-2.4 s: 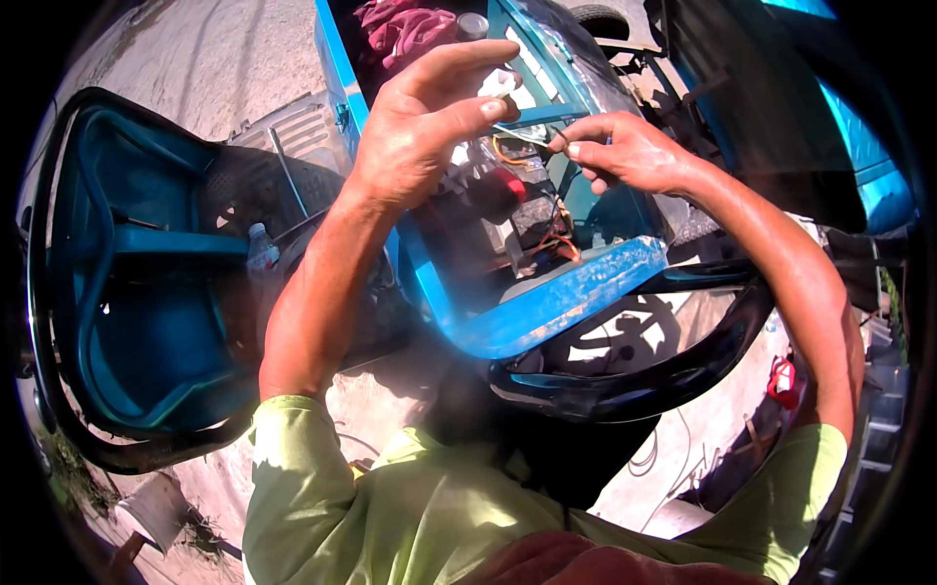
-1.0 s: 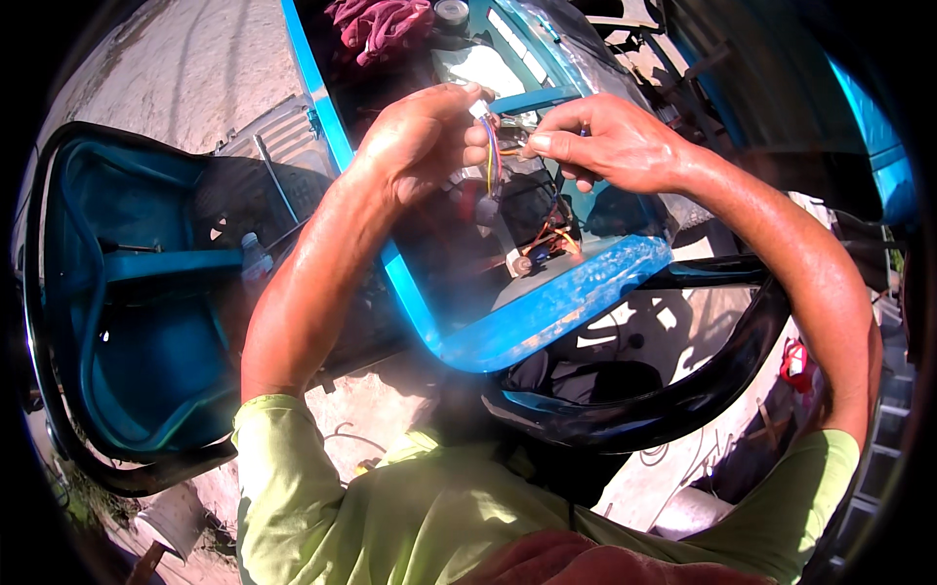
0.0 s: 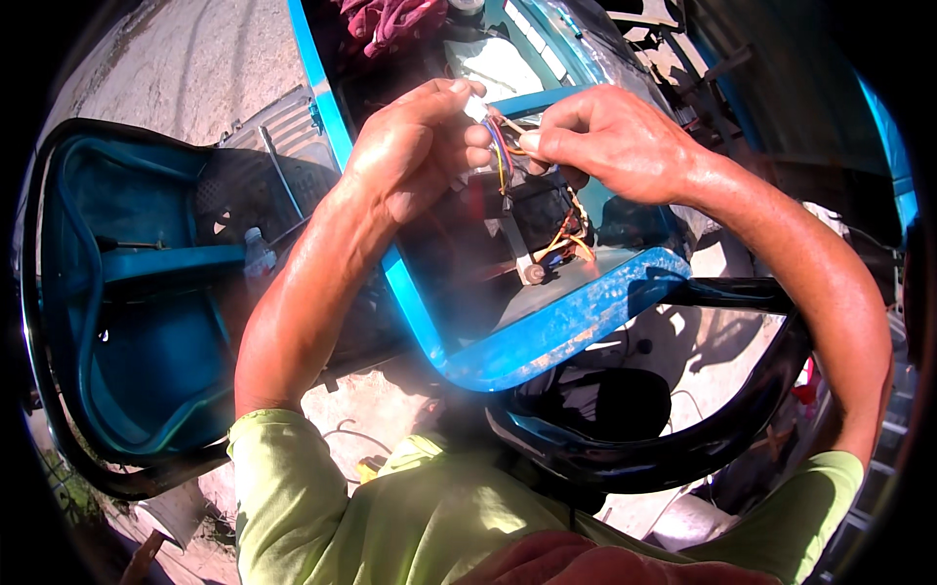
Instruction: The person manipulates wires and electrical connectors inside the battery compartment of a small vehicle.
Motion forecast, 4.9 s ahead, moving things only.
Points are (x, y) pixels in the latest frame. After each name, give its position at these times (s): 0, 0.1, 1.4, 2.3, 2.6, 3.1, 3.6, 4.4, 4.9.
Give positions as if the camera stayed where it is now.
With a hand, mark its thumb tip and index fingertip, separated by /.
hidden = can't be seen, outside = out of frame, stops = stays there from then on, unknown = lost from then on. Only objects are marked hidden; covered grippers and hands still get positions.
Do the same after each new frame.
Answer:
white connector with colored wires and red module: (476, 110) (479, 109) (504, 118) (511, 120) (513, 127) (513, 132) (515, 139) (519, 126) (512, 117)
brown and white harness wires: (515, 137) (517, 137) (527, 150) (538, 164) (538, 164) (534, 171) (528, 169) (535, 171) (527, 157)
left hand: (461, 86)/(478, 90) (462, 87)/(478, 91) (489, 87)/(493, 94) (497, 90)/(495, 94) (507, 101)/(503, 99) (511, 99)/(507, 103) (514, 106)/(512, 108) (529, 158)/(528, 102) (507, 148)/(525, 88)
right hand: (530, 139)/(557, 160) (532, 139)/(558, 160) (529, 140)/(560, 162) (532, 138)/(551, 155) (536, 147)/(544, 160) (530, 151)/(542, 164) (535, 155)/(543, 167) (549, 160)/(553, 160) (574, 149)/(544, 133)

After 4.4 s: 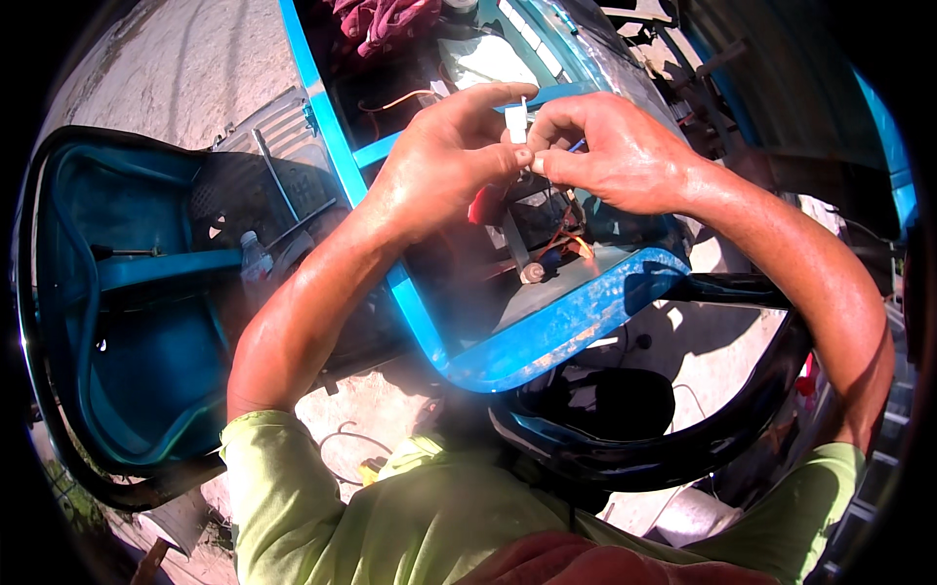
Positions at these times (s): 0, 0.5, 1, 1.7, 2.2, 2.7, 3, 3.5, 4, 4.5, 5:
white connector with colored wires and red module: (517, 124) (510, 115) (436, 65) (476, 93) (470, 125) hidden hidden hidden hidden hidden hidden
blue wire: (574, 146) (566, 140) (550, 148) (539, 129) (538, 132) (531, 136) (528, 141) (521, 140) (517, 145) stops
brown and white harness wires: (533, 170) (525, 155) (517, 142) (517, 142) (517, 142) (517, 142) (517, 142) (517, 142) hidden hidden hidden
left hand: (528, 156)/(526, 99) (505, 147)/(522, 85) (449, 84)/(445, 38) (480, 124)/(476, 68) (449, 139)/(479, 101) (438, 137)/(468, 119) (437, 138)/(473, 123) (454, 135)/(486, 120) (460, 137)/(492, 121) stops
right hand: (547, 158)/(551, 158) (572, 146)/(542, 131) (568, 124)/(551, 128) (557, 140)/(549, 131) (558, 130)/(555, 129) (556, 129)/(552, 126) (552, 131)/(548, 131) (556, 132)/(549, 131) (556, 136)/(548, 133) (560, 140)/(544, 135) (560, 143)/(547, 135)

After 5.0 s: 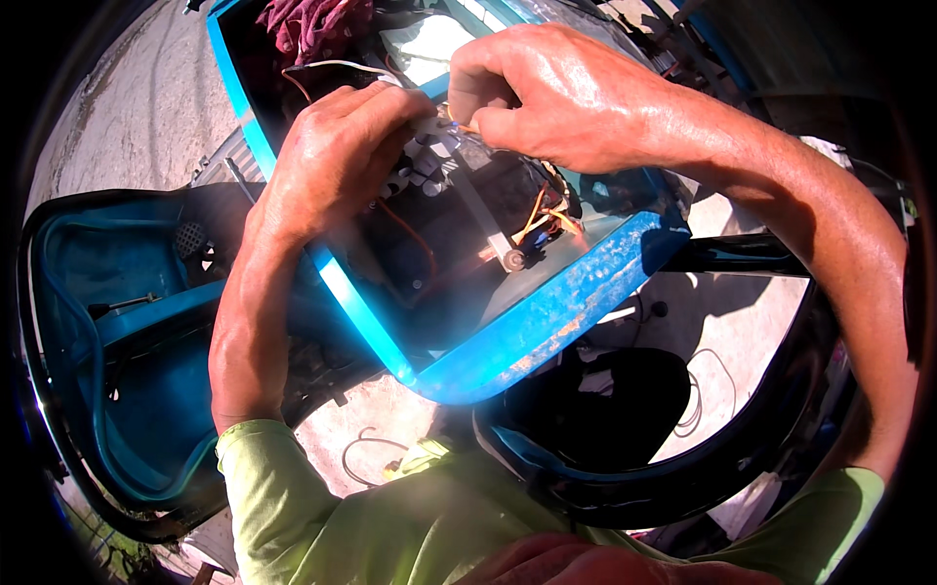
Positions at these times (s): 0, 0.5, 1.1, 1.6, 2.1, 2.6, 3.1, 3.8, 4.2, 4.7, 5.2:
white connector with colored wires and red module: hidden hidden hidden hidden hidden hidden (399, 84) (429, 22) (412, 26) (358, 18) (371, 81)
blue wire: (455, 130) (453, 131) (457, 130) (460, 129) (460, 126) (461, 126) (402, 205) stops
brown and white harness wires: hidden hidden hidden hidden hidden hidden (481, 119) (476, 118) (470, 99) (468, 98) (470, 86)
left hand: (400, 132)/(422, 111) (394, 131)/(419, 108) (402, 135)/(421, 113) (401, 133)/(420, 111) (401, 130)/(421, 110) (397, 131)/(420, 108) (390, 113)/(390, 75) (426, 53)/(448, 21) (415, 53)/(435, 16) (376, 39)/(384, 9) (438, 73)/(438, 63)
right hand: (498, 115)/(486, 110) (495, 108)/(490, 104) (487, 109)/(481, 100) (481, 112)/(474, 96) (472, 112)/(465, 92) (477, 112)/(470, 88) (506, 101)/(492, 93) (466, 107)/(497, 91) (457, 107)/(490, 92) (463, 98)/(485, 97) (470, 94)/(480, 87)

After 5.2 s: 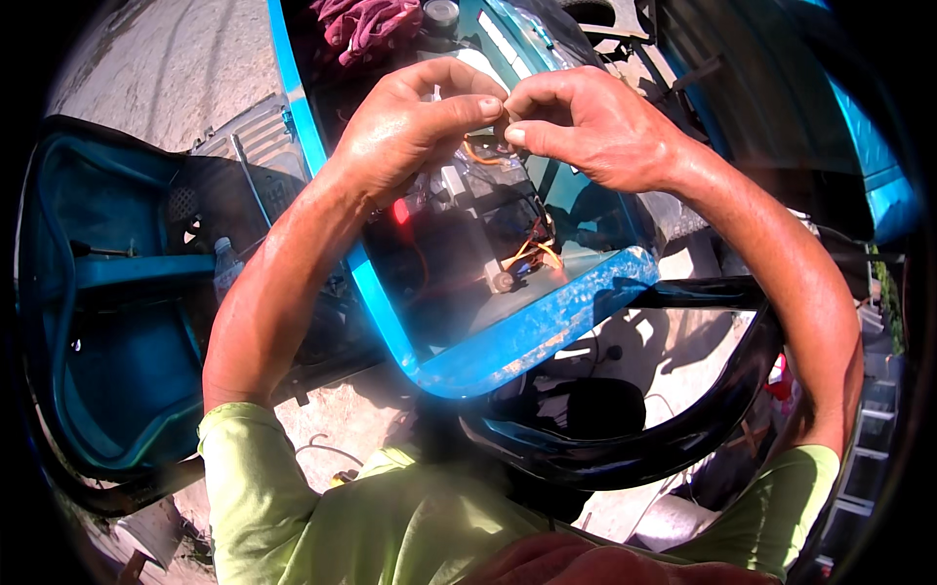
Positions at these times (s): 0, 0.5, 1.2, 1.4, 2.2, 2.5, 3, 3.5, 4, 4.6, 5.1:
white connector with colored wires and red module: (435, 97) hidden hidden hidden hidden (442, 104) hidden hidden hidden hidden (482, 29)
brown and white harness wires: (505, 123) (505, 124) (504, 113) (507, 109) (496, 123) (494, 115) (496, 122) (497, 111) (496, 114) (495, 111) (494, 101)
left hand: (496, 106)/(491, 98) (491, 92)/(472, 100) (492, 91)/(482, 113) (481, 94)/(479, 99) (486, 97)/(480, 115) (433, 65)/(445, 69) (479, 102)/(469, 116) (478, 83)/(473, 101) (484, 89)/(476, 104) (478, 93)/(472, 106) outside
right hand: (514, 130)/(518, 126) (520, 130)/(530, 126) (520, 123)/(531, 119) (522, 117)/(527, 115) (511, 128)/(534, 125) (516, 127)/(539, 126) (507, 128)/(529, 127) (512, 124)/(525, 122) (507, 126)/(521, 123) (509, 119)/(491, 105) (508, 127)/(510, 124)

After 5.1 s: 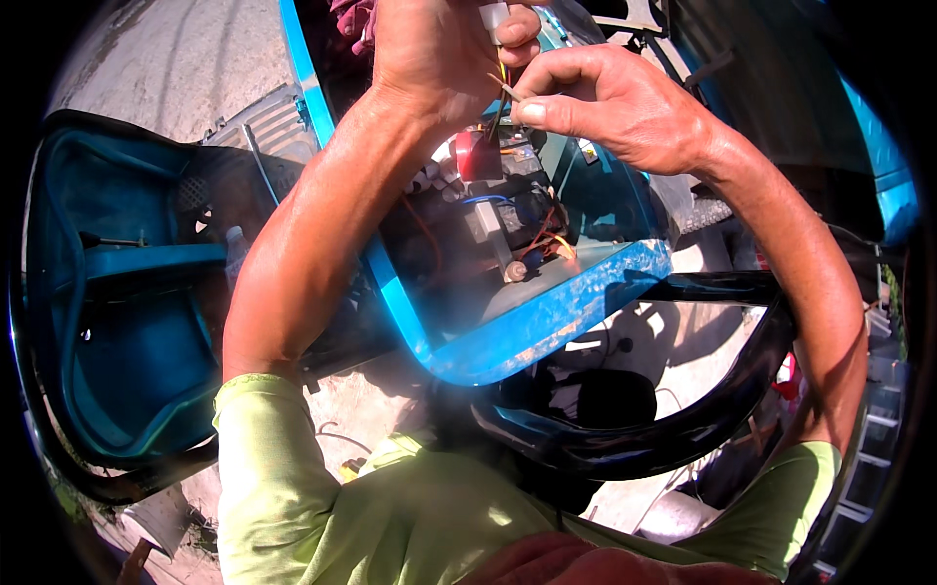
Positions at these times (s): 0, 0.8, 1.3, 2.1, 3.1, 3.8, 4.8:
white connector with colored wires and red module: (495, 19) (484, 43) (478, 41) (481, 48) (495, 54) (503, 55) (506, 56)
left hand: outside (464, 29)/(492, 35) (459, 30)/(496, 32) (463, 36)/(494, 39) (472, 39)/(502, 45) (480, 39)/(498, 38) (489, 36)/(501, 36)
right hand: (522, 117)/(523, 113) (524, 102)/(531, 106) (527, 88)/(527, 98) (525, 87)/(544, 96) (523, 83)/(559, 103) (527, 87)/(567, 105) (528, 79)/(543, 91)

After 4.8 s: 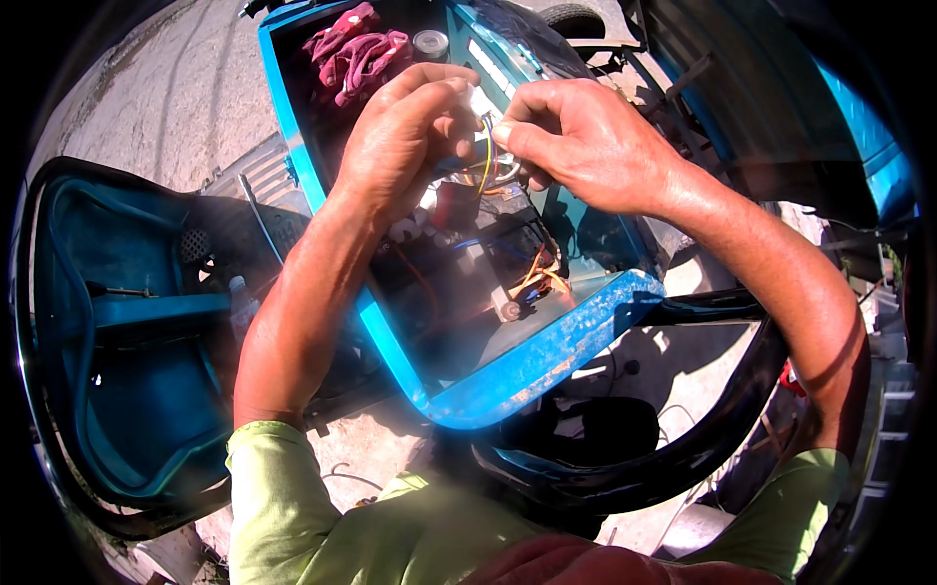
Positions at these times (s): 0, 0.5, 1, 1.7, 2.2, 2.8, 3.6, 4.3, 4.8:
white connector with colored wires and red module: (479, 102) (486, 105) (492, 106) (491, 101) (491, 99) (492, 106) (485, 90) (457, 152) (414, 223)
brown and white harness wires: (498, 132) (502, 140) (505, 141) (519, 147) (514, 137) (513, 142) (506, 145) (473, 126) (468, 126)
left hand: (459, 85)/(473, 81) (486, 95)/(489, 87) (494, 100)/(494, 86) (482, 91)/(484, 73) (486, 89)/(484, 77) (489, 95)/(483, 79) (506, 117)/(485, 62) (441, 75)/(434, 33) (441, 72)/(431, 29)
right hand: (500, 125)/(518, 134) (510, 134)/(527, 143) (512, 134)/(531, 144) (516, 121)/(518, 129) (512, 116)/(522, 118) (517, 120)/(530, 121) (522, 134)/(517, 121) (538, 217)/(542, 198) (496, 262)/(500, 245)

